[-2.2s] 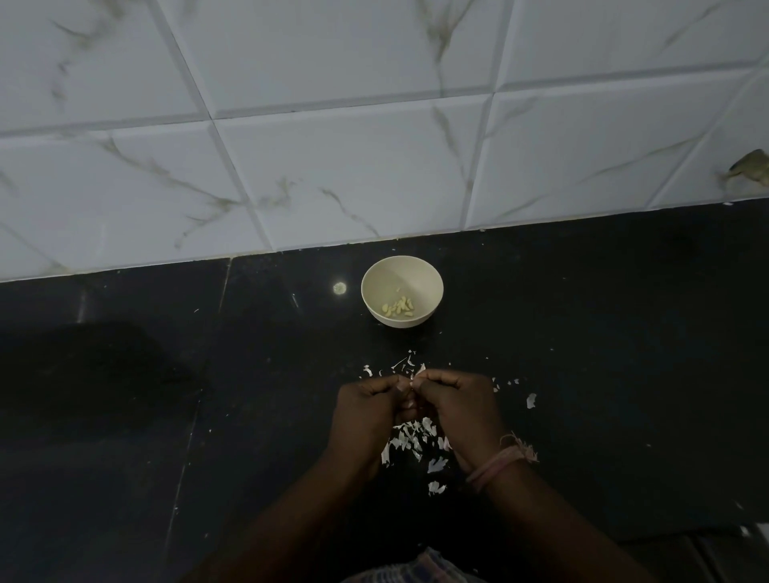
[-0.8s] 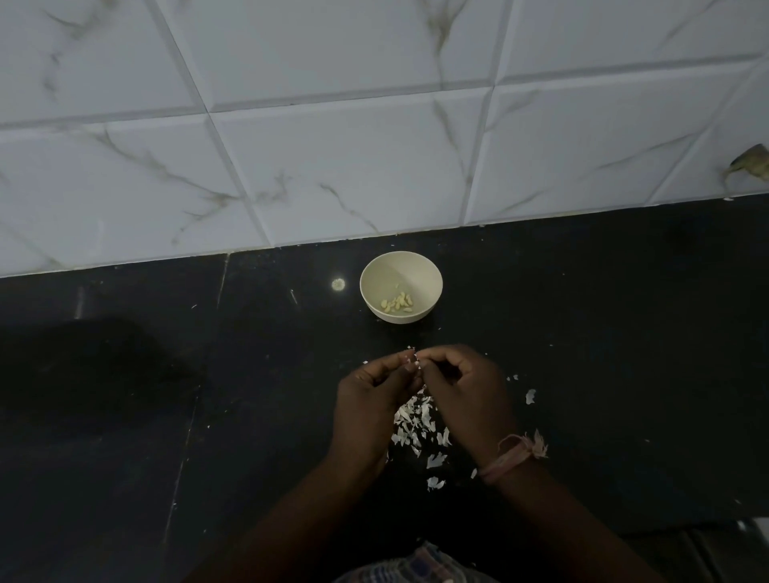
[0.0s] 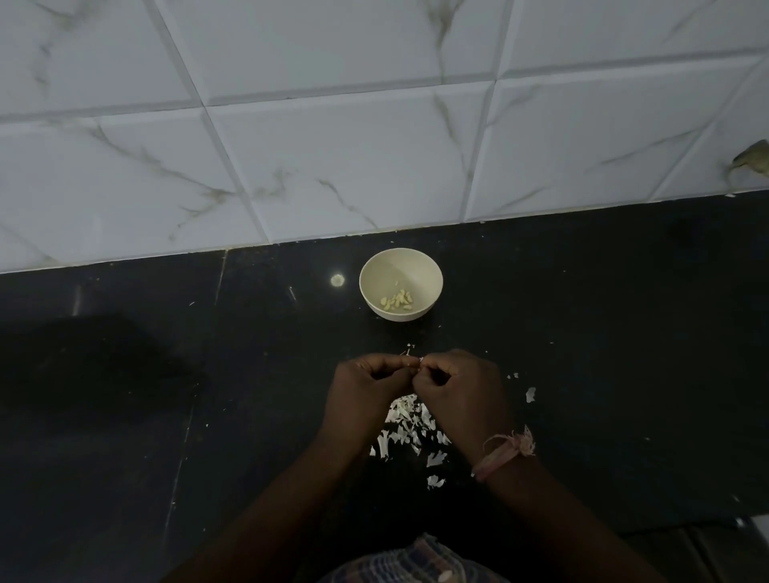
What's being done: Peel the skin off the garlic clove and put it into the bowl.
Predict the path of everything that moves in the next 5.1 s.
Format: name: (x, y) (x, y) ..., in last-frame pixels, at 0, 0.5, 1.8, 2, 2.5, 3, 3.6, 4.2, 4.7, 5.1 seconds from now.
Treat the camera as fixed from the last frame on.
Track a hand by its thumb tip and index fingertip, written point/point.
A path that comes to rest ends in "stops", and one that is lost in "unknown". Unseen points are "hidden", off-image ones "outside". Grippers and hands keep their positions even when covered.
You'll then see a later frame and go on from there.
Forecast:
left hand: (411, 373)/(420, 364) (396, 360)/(407, 358) (402, 361)/(413, 356) (400, 364)/(410, 359) (410, 362)/(414, 357) (413, 361)/(418, 351) (409, 362)/(415, 355) (406, 370)/(415, 366) (412, 378)/(428, 372) (409, 378)/(419, 380)
right hand: (423, 371)/(422, 379) (414, 362)/(404, 363) (432, 354)/(434, 368) (417, 369)/(414, 360) (421, 361)/(421, 361) (428, 362)/(417, 357) (424, 360)/(416, 361) (426, 363)/(426, 361) (416, 377)/(415, 372) (417, 379)/(417, 375)

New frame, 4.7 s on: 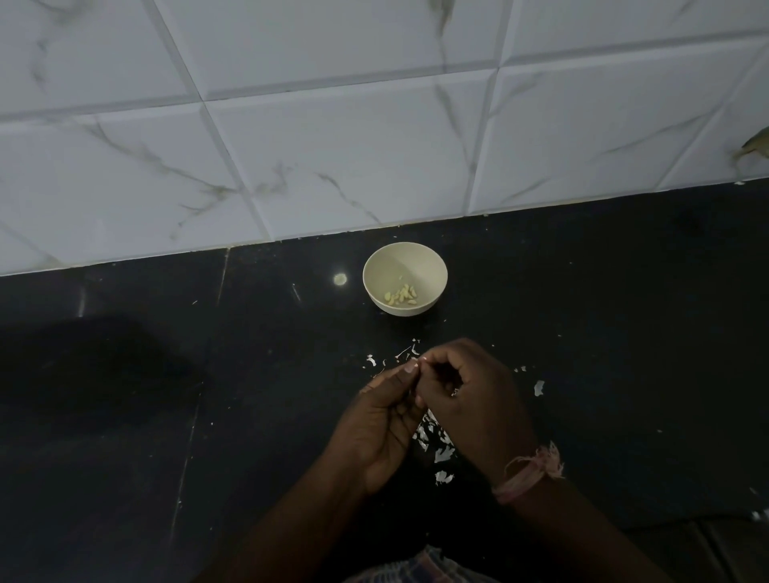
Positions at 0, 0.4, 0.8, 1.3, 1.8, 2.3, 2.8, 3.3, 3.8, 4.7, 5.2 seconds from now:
left hand: (419, 371)/(435, 366) (416, 372)/(426, 374) (422, 370)/(429, 360) (416, 370)/(431, 361) (417, 367)/(431, 366) (409, 365)/(424, 367) (419, 374)/(424, 359) (410, 363)/(417, 361) (411, 367)/(412, 357) (419, 367)/(422, 355) (412, 361)/(417, 351)
right hand: (423, 370)/(422, 366) (423, 373)/(423, 369) (429, 360)/(429, 362) (459, 340)/(455, 370) (441, 357)/(434, 334) (434, 368)/(434, 350) (432, 360)/(441, 354) (441, 343)/(441, 369) (423, 353)/(418, 354) (424, 362)/(416, 366) (432, 349)/(425, 358)

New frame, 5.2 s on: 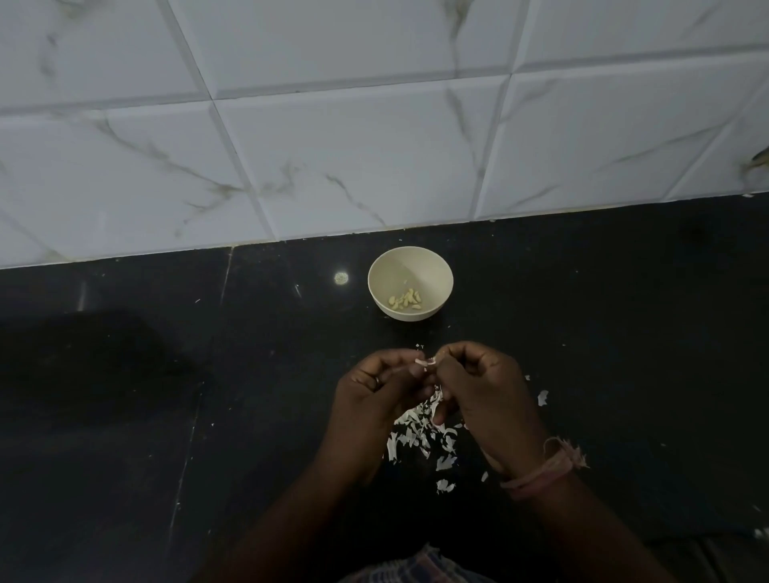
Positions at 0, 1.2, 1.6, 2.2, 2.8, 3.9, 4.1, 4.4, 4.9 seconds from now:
small garlic clove: (425, 362) (417, 365) (419, 369) (415, 364) (419, 369) (420, 364) (420, 364) (422, 361) (420, 339)
left hand: (419, 370)/(424, 360) (420, 369)/(416, 362) (415, 377)/(420, 370) (409, 370)/(419, 365) (410, 377)/(423, 375) (409, 363)/(419, 352) (414, 371)/(424, 367) (411, 370)/(422, 365) (417, 353)/(423, 345)
right hand: (439, 358)/(431, 367) (422, 370)/(422, 370) (421, 376)/(423, 379) (438, 357)/(447, 392) (428, 374)/(423, 367) (437, 370)/(434, 351) (427, 364)/(420, 363) (426, 365)/(418, 359) (433, 338)/(423, 340)

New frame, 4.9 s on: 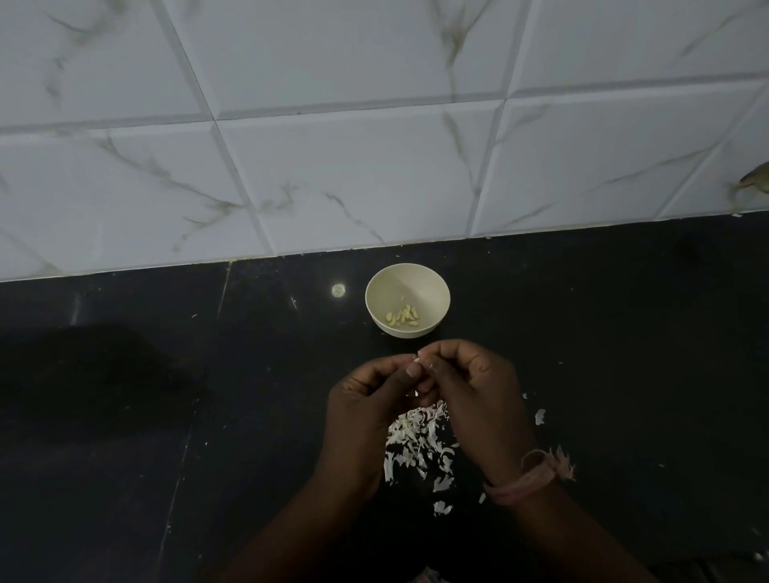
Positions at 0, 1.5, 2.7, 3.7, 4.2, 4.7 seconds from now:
left hand: (415, 373)/(420, 364) (410, 370)/(418, 365) (417, 366)/(420, 356) (411, 368)/(414, 354) (418, 363)/(419, 351) (410, 353)/(423, 355)
right hand: (430, 358)/(420, 360) (421, 372)/(447, 295) (426, 359)/(440, 351) (410, 360)/(426, 348) (418, 354)/(458, 352) (429, 355)/(457, 350)

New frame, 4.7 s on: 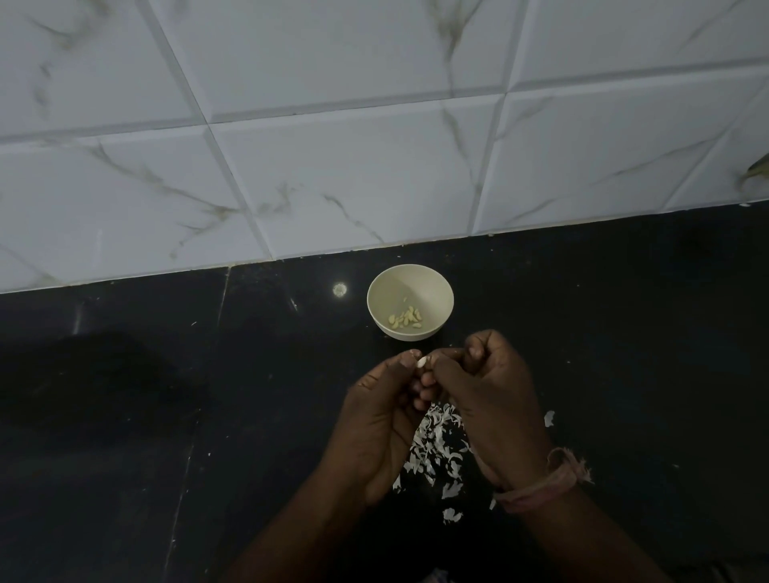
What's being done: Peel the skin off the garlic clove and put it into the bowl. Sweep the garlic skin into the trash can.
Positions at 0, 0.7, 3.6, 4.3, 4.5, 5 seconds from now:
pile of white garlic skins: (434, 447) (434, 447) (434, 447) (434, 447) (439, 454) (446, 482)
left hand: (415, 360)/(428, 362) (410, 361)/(429, 363) (364, 333)/(391, 333) (418, 401)/(387, 356) (446, 430)/(435, 379) (429, 421)/(435, 395)
right hand: (435, 361)/(464, 356) (434, 359)/(458, 355) (437, 350)/(441, 376) (476, 387)/(517, 361) (442, 380)/(449, 346) (462, 477)/(458, 424)

